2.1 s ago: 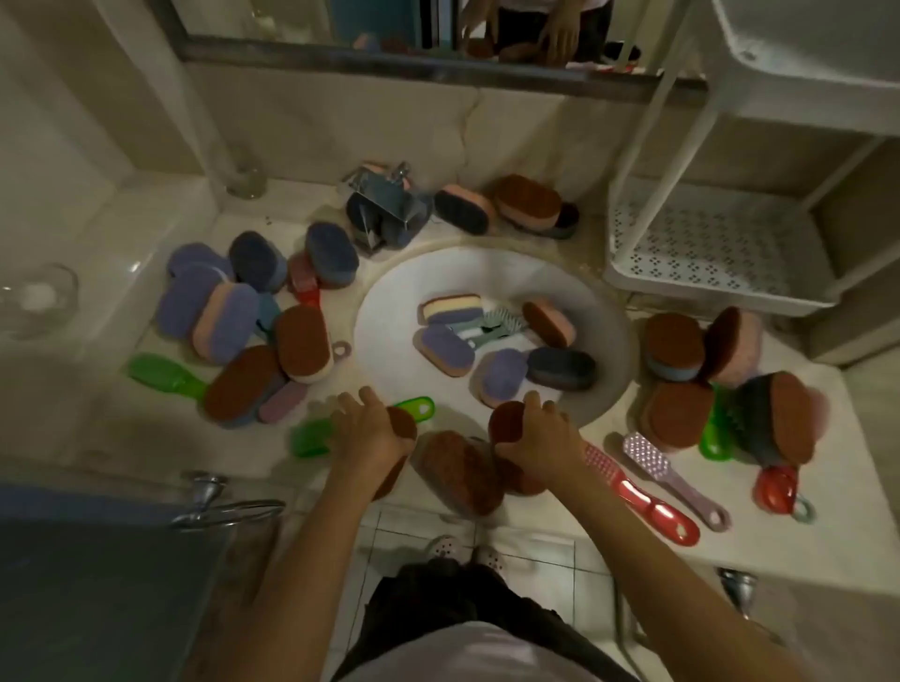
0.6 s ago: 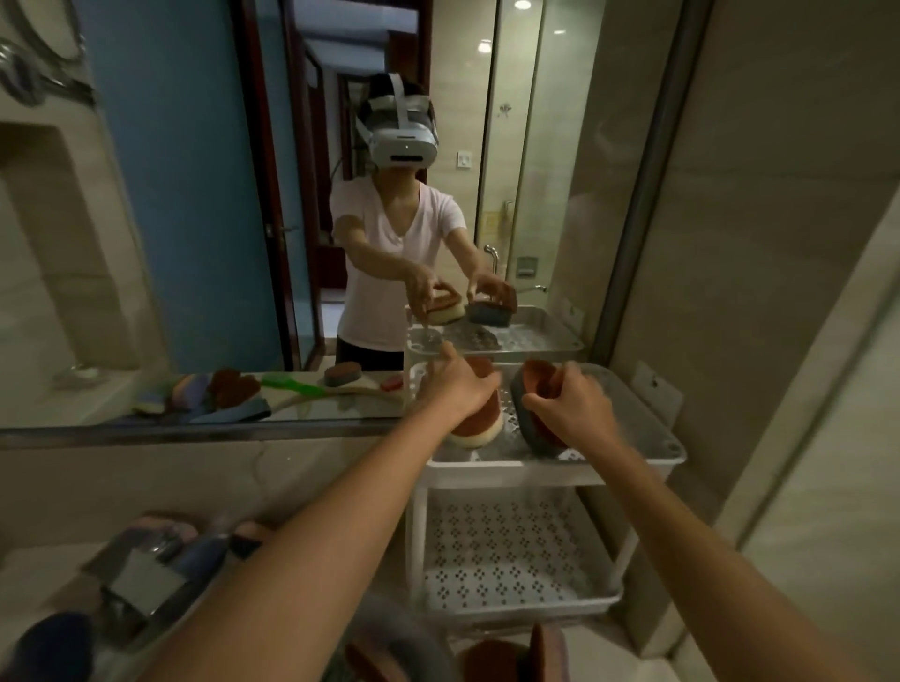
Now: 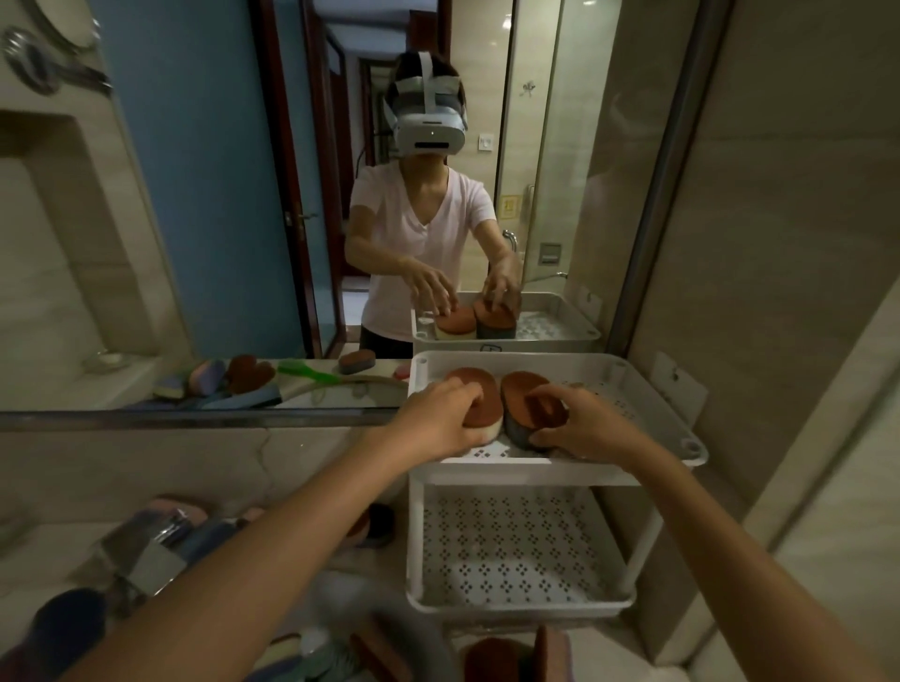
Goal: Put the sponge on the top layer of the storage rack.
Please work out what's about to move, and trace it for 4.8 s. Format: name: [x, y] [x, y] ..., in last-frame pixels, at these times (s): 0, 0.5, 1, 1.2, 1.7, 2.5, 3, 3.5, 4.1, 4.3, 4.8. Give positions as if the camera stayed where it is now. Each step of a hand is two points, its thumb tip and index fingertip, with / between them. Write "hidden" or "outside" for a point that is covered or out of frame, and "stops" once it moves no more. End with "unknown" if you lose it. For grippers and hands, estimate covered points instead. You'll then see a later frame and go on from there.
brown and cream oval sponge: [477, 402] [456, 385] [461, 384] [451, 395] stops
brown and blue oval sponge: [526, 406] [502, 386] stops
brown and blue oval sponge: [496, 661] [496, 661] [496, 661] [496, 661] [496, 661] [503, 681] [565, 479] [576, 417] [574, 414] [570, 413] [570, 405]
brown and pink oval sponge: [553, 655] [553, 655] [553, 655] [553, 655] [553, 655] [562, 667] [657, 476] [637, 397] [624, 401] [623, 397] [628, 380]
left hand: [491, 428]/[481, 397] [465, 403]/[460, 379] [468, 397]/[456, 365] [446, 382]/[446, 363] outside outside [567, 526]/[517, 464] [567, 397]/[562, 397] [594, 441]/[571, 400] [589, 454]/[575, 392] [584, 448]/[564, 359]
right hand: [527, 436]/[526, 387] [502, 416]/[500, 371] [501, 407]/[501, 358] [524, 392]/[518, 359] outside outside [675, 553]/[697, 544] [667, 413]/[689, 381] [615, 435]/[635, 397] [617, 436]/[631, 393] [618, 405]/[627, 366]

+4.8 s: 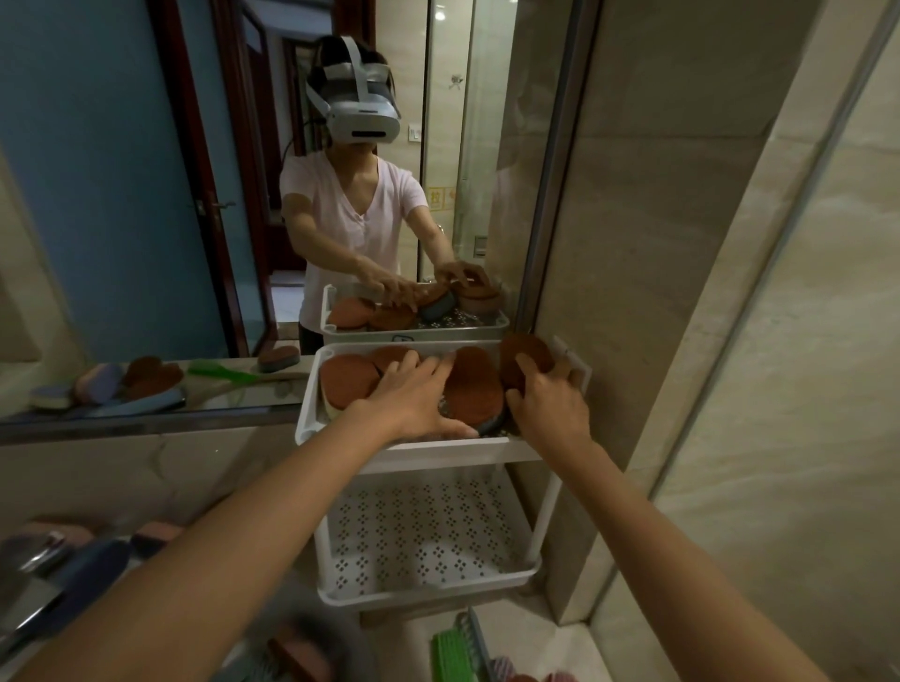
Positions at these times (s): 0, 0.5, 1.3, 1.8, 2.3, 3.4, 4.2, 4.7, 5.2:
brown and blue oval sponge: [475, 389] [473, 375] [458, 369] [456, 377] [453, 373] stops
brown and pink oval sponge: [525, 363] [515, 374] [505, 367] [498, 364] [506, 363] stops
brown and pink oval sponge: outside outside outside outside outside outside outside [430, 664] [417, 387]
brown and dark grey oval sponge: outside outside outside outside outside outside outside [513, 648] [511, 392]
left hand: [479, 429]/[463, 345] [484, 410]/[460, 361] [468, 394]/[458, 368] [447, 396]/[459, 370] [381, 429]/[389, 364] [416, 407]/[399, 353] outside outside/[405, 619] [415, 436]/[396, 350]
right hand: [512, 386]/[522, 350] [503, 385]/[506, 369] [509, 370]/[512, 356] [496, 395]/[491, 367] [454, 396]/[453, 367] [466, 390]/[459, 361] outside outside/[540, 664] [529, 443]/[532, 412]

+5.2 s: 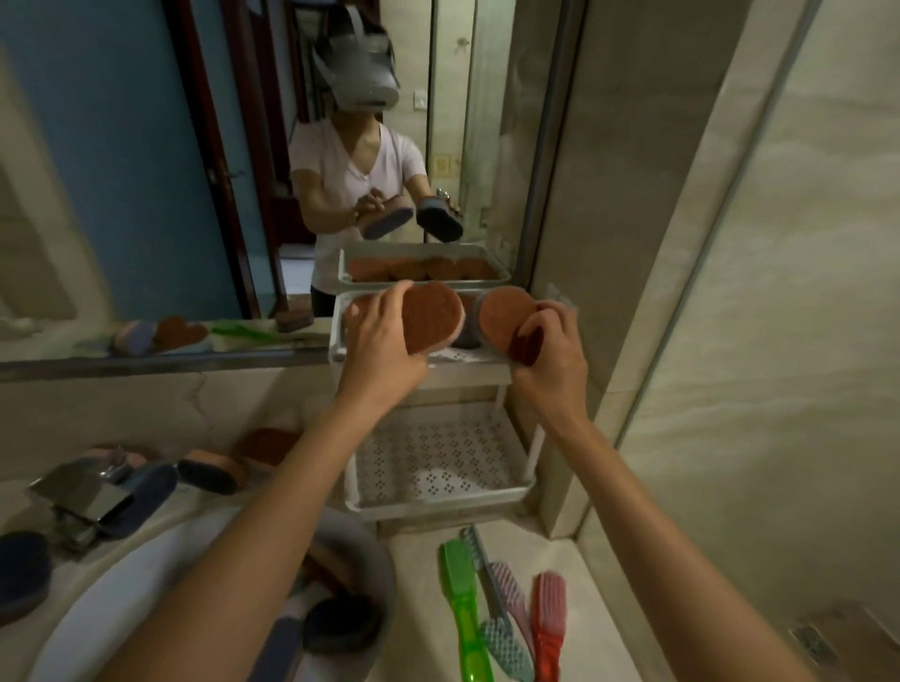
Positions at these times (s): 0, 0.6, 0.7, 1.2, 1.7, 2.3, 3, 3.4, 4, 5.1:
brown and pink oval sponge: [426, 318] [421, 349] [421, 350] [433, 350] [418, 350] stops
brown and dark grey oval sponge: [506, 322] [486, 342] [485, 346] [493, 346] [520, 345] stops
brown and cream oval sponge: hidden hidden hidden hidden outside outside outside outside [213, 294] [373, 294]
worn brown and grey-blue oval sponge: outside outside outside outside outside outside outside outside [199, 297] [419, 280]
left hand: [425, 354]/[408, 283] [423, 361]/[431, 338] [428, 363]/[434, 338] [447, 357]/[448, 334] [280, 451]/[289, 435] outside outside outside [258, 309]/[195, 267] [395, 282]/[334, 253]
right hand: [521, 362]/[523, 335] [507, 358]/[493, 340] [505, 363]/[493, 350] [508, 361]/[499, 350] [340, 483]/[327, 469] outside outside/[48, 650] [53, 656]/[79, 603] [316, 302]/[353, 310] [440, 281]/[459, 279]

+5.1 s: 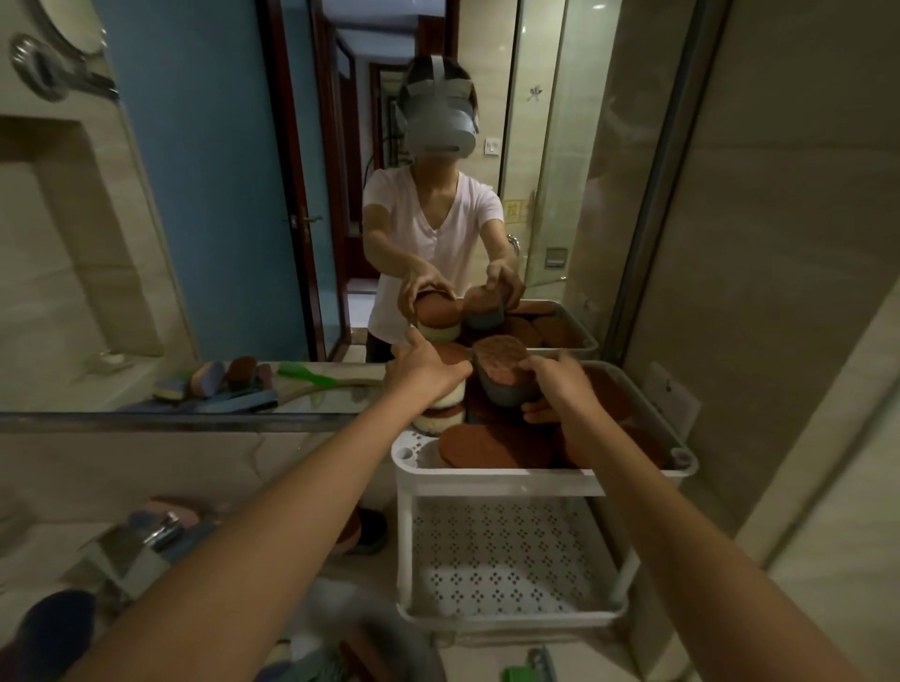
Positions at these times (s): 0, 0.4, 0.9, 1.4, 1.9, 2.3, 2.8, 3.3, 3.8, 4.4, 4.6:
worn brown and grey-blue oval sponge: [503, 368] [492, 381] [493, 372] [491, 372] [495, 391] stops
left hand: [471, 359]/[404, 322] [435, 345]/[410, 336] [457, 407]/[439, 348] [458, 410]/[435, 347] [253, 458]/[266, 450] outside outside outside outside outside outside
right hand: [522, 360]/[543, 354] [506, 366]/[520, 366] [481, 389]/[493, 338] [477, 397]/[478, 356] [306, 459]/[297, 435] outside outside outside outside outside outside

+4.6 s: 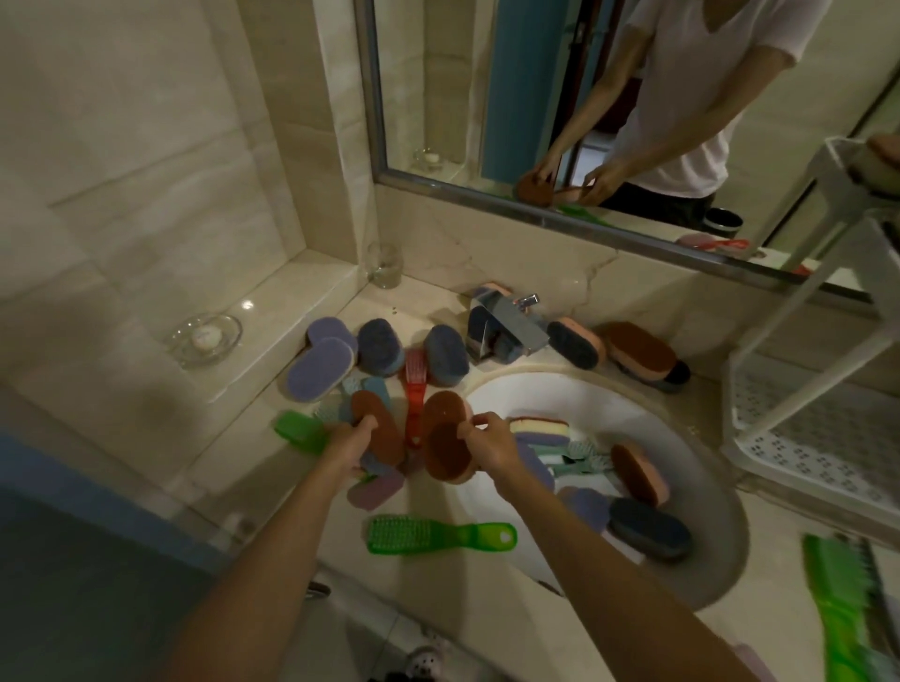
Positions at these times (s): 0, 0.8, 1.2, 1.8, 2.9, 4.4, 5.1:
brown and blue oval sponge: [377, 430] [829, 209] outside outside outside outside outside
brown, pink and purple oval sponge: [449, 436] outside outside outside outside stops
left hand: [375, 416]/[365, 429] [832, 176]/[774, 180] outside outside outside [690, 388]/[689, 394] [355, 368]/[326, 345]
right hand: [461, 426]/[470, 420] outside outside outside outside [790, 411]/[752, 392] [417, 367]/[417, 369]

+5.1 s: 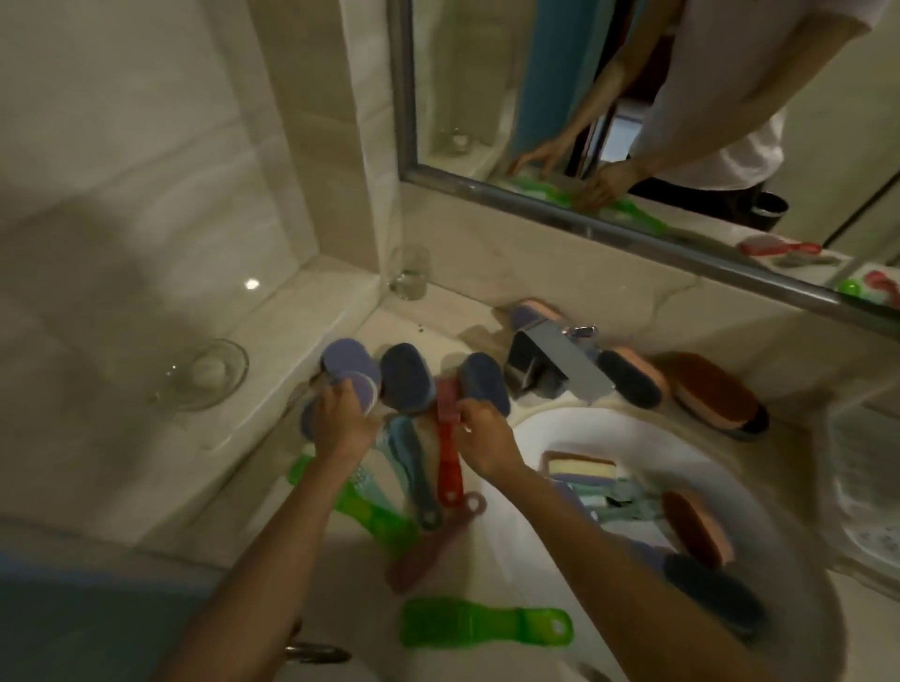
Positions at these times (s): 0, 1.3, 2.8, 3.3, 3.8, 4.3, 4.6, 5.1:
brown, cream and purple oval sponge: [337, 404] [601, 276] outside outside outside outside outside outside
brown and dark blue oval sponge: [406, 378] [690, 261] outside outside outside outside outside hidden
left hand: [380, 413]/[345, 382] [579, 243]/[532, 198] outside outside outside outside outside [603, 420]/[591, 421]
right hand: [455, 418]/[453, 415] [671, 302]/[723, 244] outside outside outside outside outside [701, 456]/[685, 427]

